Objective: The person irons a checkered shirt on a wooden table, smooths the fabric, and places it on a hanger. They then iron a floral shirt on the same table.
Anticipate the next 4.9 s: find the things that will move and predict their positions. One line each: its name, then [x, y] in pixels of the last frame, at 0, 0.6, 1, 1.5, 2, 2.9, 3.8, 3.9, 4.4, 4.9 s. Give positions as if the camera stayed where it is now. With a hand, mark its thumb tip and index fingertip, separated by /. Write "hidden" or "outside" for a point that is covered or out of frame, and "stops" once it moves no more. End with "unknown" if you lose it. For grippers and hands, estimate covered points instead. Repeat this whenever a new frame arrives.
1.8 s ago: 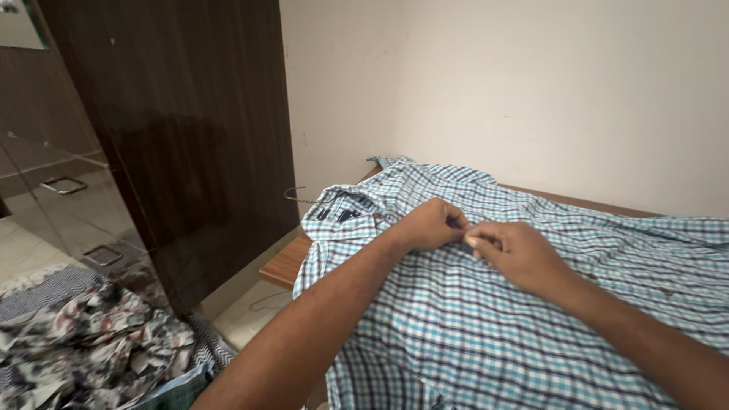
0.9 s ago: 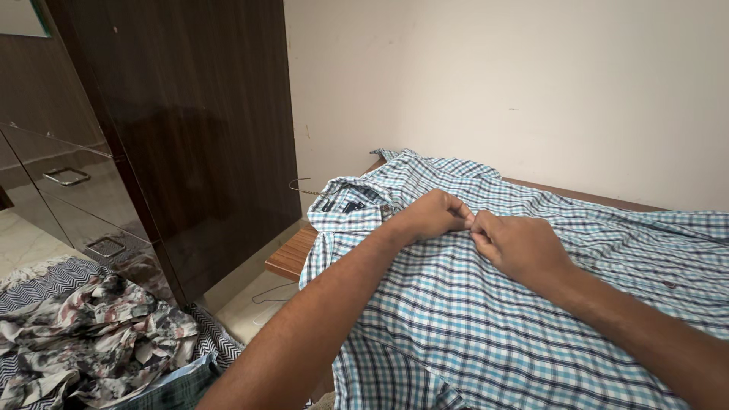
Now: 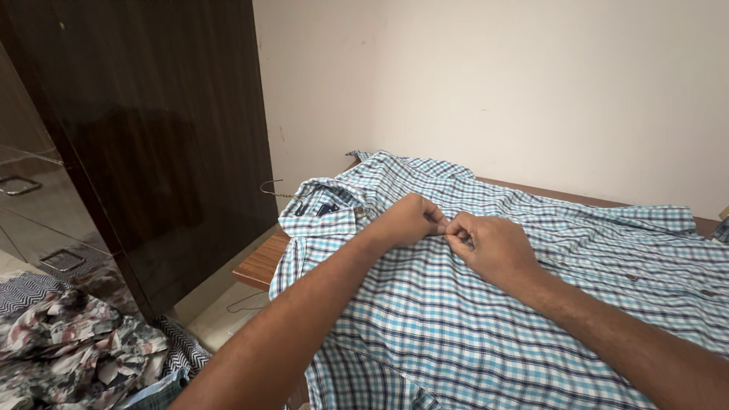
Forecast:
blue checkered shirt: [484, 290] [485, 291] [479, 279] [468, 267] [471, 265] [464, 279] [464, 280] [463, 279] [456, 280] [457, 283]
left hand: [443, 229]/[445, 225] [442, 232]/[445, 226] [409, 221]/[424, 214] [410, 217]/[425, 188] [377, 221]/[373, 217] [394, 213]/[392, 214] [388, 217]/[391, 212] [385, 219]/[390, 211] [391, 225]/[386, 216] [381, 220]/[383, 219]
right hand: [448, 239]/[453, 234] [453, 234]/[460, 236] [455, 242]/[462, 236] [417, 217]/[412, 213] [397, 219]/[397, 212] [406, 211]/[399, 218] [402, 220]/[399, 215] [400, 221]/[397, 215] [397, 226]/[395, 222] [395, 220]/[400, 217]

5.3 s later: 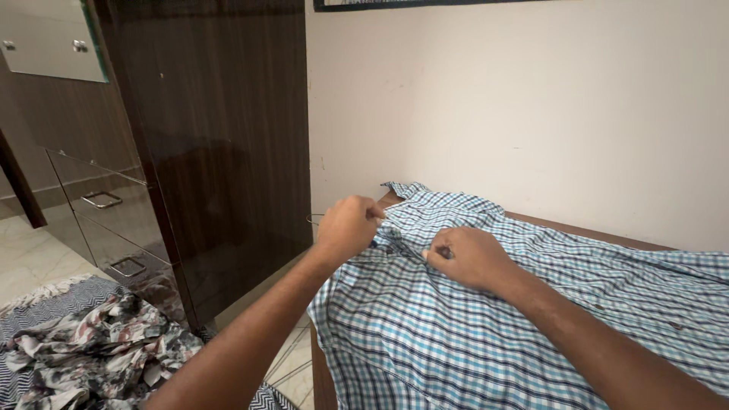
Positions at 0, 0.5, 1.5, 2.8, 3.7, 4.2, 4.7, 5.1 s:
blue checkered shirt: [490, 310] [485, 308] [483, 309] [521, 299] [548, 310] [565, 262] [681, 251] [721, 292]
wire hanger: [313, 222] [313, 222] [313, 222] [343, 198] outside hidden hidden hidden
left hand: [379, 223]/[382, 222] [387, 253]/[385, 249] [385, 241]/[378, 232] [337, 197]/[341, 201] outside unknown
right hand: [427, 258]/[432, 258] [397, 237]/[399, 240] [393, 238]/[389, 238] [425, 285]/[428, 256] outside outside outside unknown

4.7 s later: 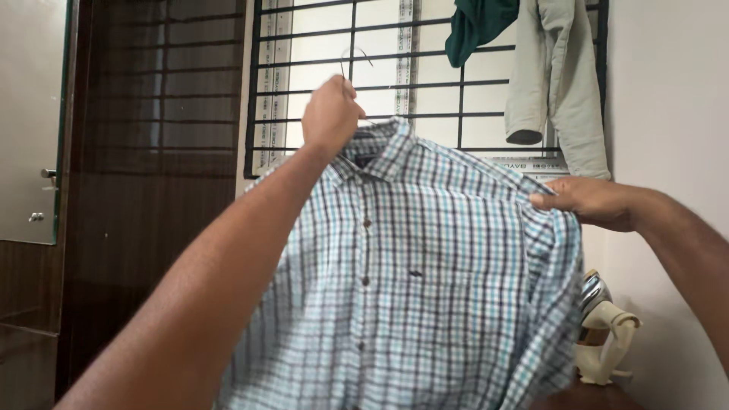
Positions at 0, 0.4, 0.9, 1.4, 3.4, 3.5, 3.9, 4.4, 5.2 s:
blue checkered shirt: [387, 279] [396, 290] [386, 280] [340, 292] [107, 393] outside outside outside outside
wire hanger: [347, 91] [402, 106] [396, 106] [343, 118] [71, 211] outside outside hidden hidden
left hand: [349, 95]/[352, 99] [398, 89]/[401, 110] [335, 152]/[323, 166] [268, 150]/[260, 169] [73, 253]/[75, 253] [4, 276]/[8, 280] outside unknown
right hand: [524, 204]/[522, 217] [473, 169]/[473, 155] [452, 148]/[461, 160] [404, 157]/[408, 168] [142, 345]/[161, 308] [117, 363]/[139, 324] outside outside outside

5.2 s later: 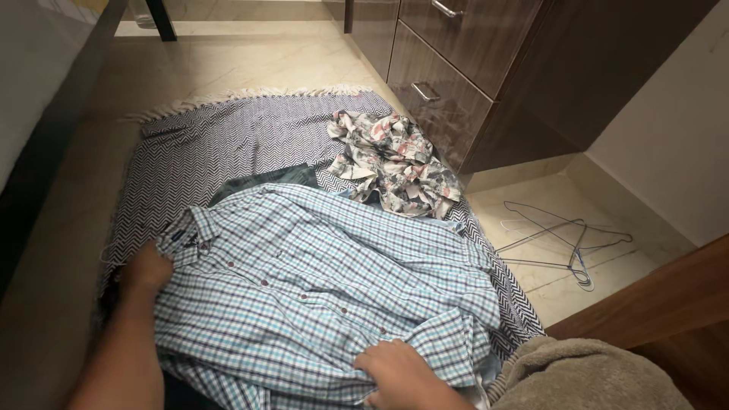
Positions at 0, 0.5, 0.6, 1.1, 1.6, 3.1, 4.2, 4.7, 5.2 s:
blue checkered shirt: [325, 294] [320, 296] [318, 299] [317, 299] [319, 307] [328, 240] [328, 240] hidden hidden
floral shirt: [393, 163] [393, 163] [393, 163] [393, 163] [393, 163] [396, 151] outside hidden hidden
left hand: [169, 255]/[156, 239] [157, 251]/[148, 232] [158, 256]/[148, 233] [257, 266]/[258, 250] [321, 296]/[327, 258] [385, 163]/[386, 162] [663, 70]/[672, 34] unknown
right hand: [373, 393]/[362, 368] [383, 407]/[386, 399] [389, 407]/[392, 399] outside/[348, 404] outside [457, 251]/[459, 230] outside unknown

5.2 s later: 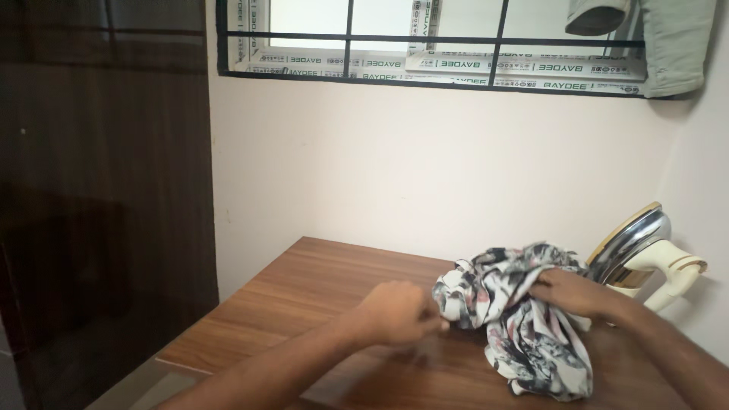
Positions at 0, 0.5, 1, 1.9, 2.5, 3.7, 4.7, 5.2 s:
floral shirt: [518, 313] [503, 300] [500, 295] outside outside [434, 335] [411, 335] [436, 314]
left hand: [436, 324]/[427, 325] [470, 260]/[453, 260] [510, 165]/[500, 162] outside outside [357, 273]/[349, 265] [320, 239]/[320, 240] [279, 161]/[276, 161]
right hand: [535, 290]/[527, 286] [491, 315]/[500, 312] [509, 249]/[528, 239] outside [650, 86]/[689, 33] [435, 346]/[407, 317] [504, 277]/[506, 274] [597, 238]/[597, 226]

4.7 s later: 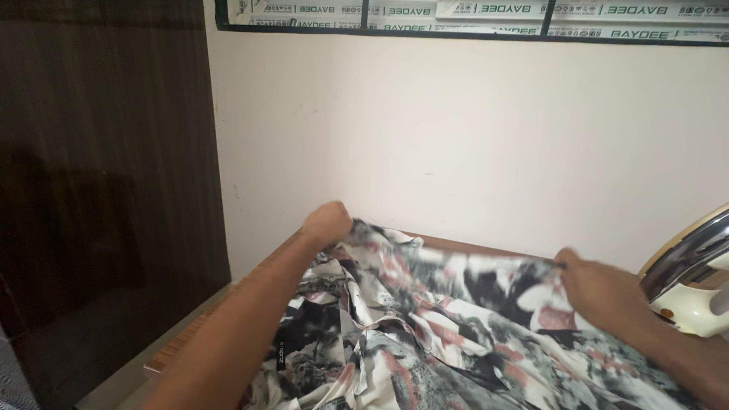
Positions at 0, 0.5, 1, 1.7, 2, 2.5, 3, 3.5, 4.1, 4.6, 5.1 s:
floral shirt: [444, 330] [486, 318] [514, 302] [482, 300] [461, 314] [433, 325] [417, 323] [414, 326] [423, 313] [415, 323] [414, 325]
left hand: [342, 220]/[342, 221] [297, 130]/[293, 130] outside/[169, 7] [333, 150]/[332, 152] [343, 180]/[339, 172] [334, 238]/[326, 233] [283, 234]/[275, 240] [365, 219]/[359, 215] [352, 226]/[349, 213] [339, 263]/[334, 242] [339, 255]/[334, 236]
right hand: [564, 273]/[565, 269] [709, 235]/[708, 219] outside [706, 221]/[698, 215] [605, 219]/[606, 218] [487, 281]/[493, 264] [480, 280]/[488, 259] [478, 275]/[486, 256] [484, 281]/[490, 260] [479, 275]/[484, 254] [491, 276]/[492, 255]

